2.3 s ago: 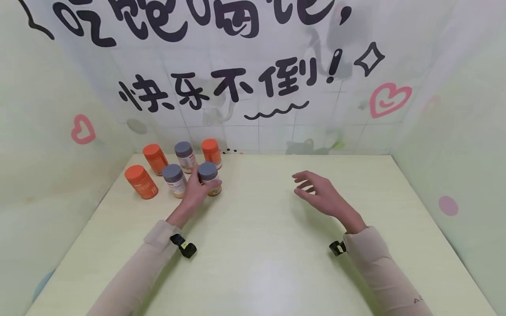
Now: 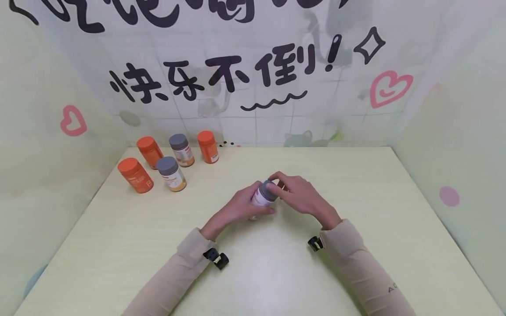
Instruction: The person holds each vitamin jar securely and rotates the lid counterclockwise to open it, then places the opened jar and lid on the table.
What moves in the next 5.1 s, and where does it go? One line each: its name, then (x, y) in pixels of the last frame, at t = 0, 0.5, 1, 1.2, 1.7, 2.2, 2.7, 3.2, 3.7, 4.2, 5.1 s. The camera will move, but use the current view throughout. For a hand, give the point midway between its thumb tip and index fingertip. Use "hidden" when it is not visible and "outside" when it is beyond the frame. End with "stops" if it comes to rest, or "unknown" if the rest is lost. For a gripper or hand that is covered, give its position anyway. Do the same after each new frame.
grey lid with red inside: (269, 189) (276, 194) (275, 193) (274, 193) (273, 193) (274, 197) stops
right hand: (260, 185) (268, 196) (270, 197) (270, 199) (268, 201) (269, 199) stops

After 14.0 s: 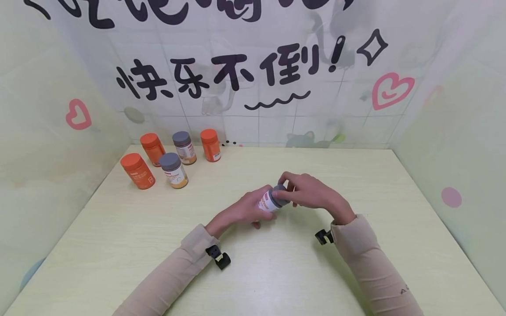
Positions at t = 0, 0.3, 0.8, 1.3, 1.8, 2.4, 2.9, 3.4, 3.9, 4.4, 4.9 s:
white-labelled vitamin jar: (268, 203) (268, 202) (268, 202) (268, 202) (269, 200) (270, 200) (278, 180) (306, 170) (331, 165) (337, 164) (339, 164)
grey lid with red inside: (279, 195) (279, 194) (279, 193) (280, 194) (289, 185) (324, 169) (360, 162) (374, 166) (379, 167) (382, 167) (385, 160)
left hand: (269, 208) (269, 208) (270, 208) (270, 208) (271, 207) (272, 208) (280, 184) (301, 170) (327, 163) (332, 161) (333, 163)
right hand: (270, 192) (270, 194) (271, 195) (272, 196) (281, 189) (313, 171) (347, 163) (361, 165) (366, 167) (369, 166) (374, 158)

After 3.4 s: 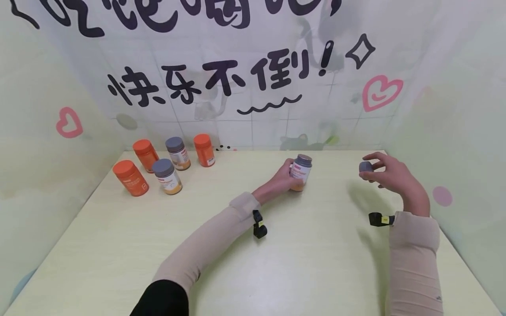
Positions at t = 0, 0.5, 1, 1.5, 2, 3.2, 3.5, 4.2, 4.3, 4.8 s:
white-labelled vitamin jar: (300, 173) (325, 167) (331, 165) stops
grey lid with red inside: (365, 168) (371, 168) (374, 168) (376, 161) (368, 158) (352, 170) (346, 174) stops
left hand: (294, 172) (320, 165) (325, 163) (326, 165) (310, 165) (251, 181) (242, 180) (237, 177) (235, 175) (201, 151)
right hand: (353, 166) (358, 168) (361, 167) (365, 159) (358, 156) (346, 168) (342, 172) stops

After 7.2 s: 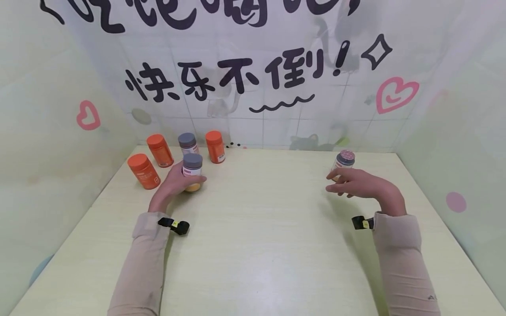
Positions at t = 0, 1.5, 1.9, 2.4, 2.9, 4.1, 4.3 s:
white-labelled vitamin jar with grey lid: (192, 172) (264, 193) (274, 198) stops
left hand: (195, 169) (263, 199) (270, 206) (276, 205) (274, 207) stops
right hand: (320, 186) (285, 180) (277, 183) (272, 192) (278, 196) stops

